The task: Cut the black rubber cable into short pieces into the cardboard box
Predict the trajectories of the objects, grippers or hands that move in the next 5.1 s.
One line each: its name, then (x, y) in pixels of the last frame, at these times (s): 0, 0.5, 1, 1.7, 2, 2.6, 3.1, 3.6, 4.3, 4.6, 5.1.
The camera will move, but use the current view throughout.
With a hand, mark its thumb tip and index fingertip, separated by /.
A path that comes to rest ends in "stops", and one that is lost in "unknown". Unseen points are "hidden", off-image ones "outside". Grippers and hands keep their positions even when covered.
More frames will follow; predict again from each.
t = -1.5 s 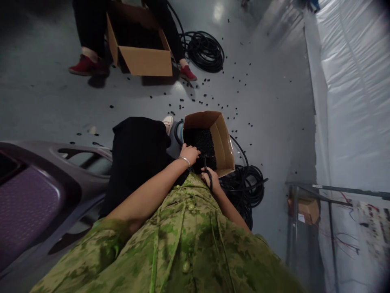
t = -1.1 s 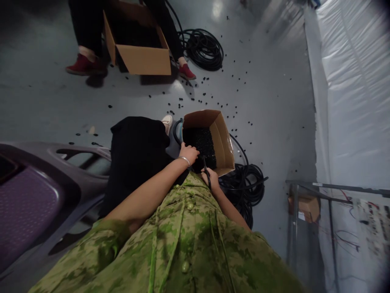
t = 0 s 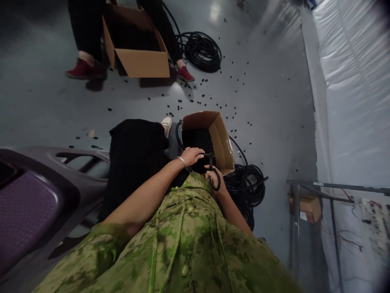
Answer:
black-handled scissors: (213, 170) (214, 171) (210, 170) stops

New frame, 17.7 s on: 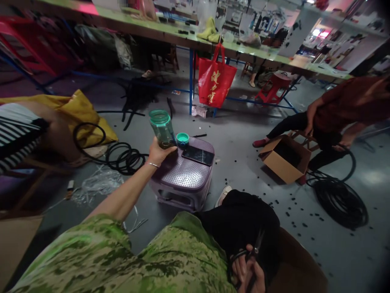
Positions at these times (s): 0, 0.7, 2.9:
black-handled scissors: (251, 257) (253, 259) outside
black rubber cable: hidden (271, 275) (262, 287)
green translucent water bottle: (163, 130) (182, 146) hidden
left hand: (177, 147)/(166, 138) (197, 183)/(201, 171) (262, 282)/(263, 286)
right hand: (255, 259)/(246, 248) (256, 262)/(244, 244) outside

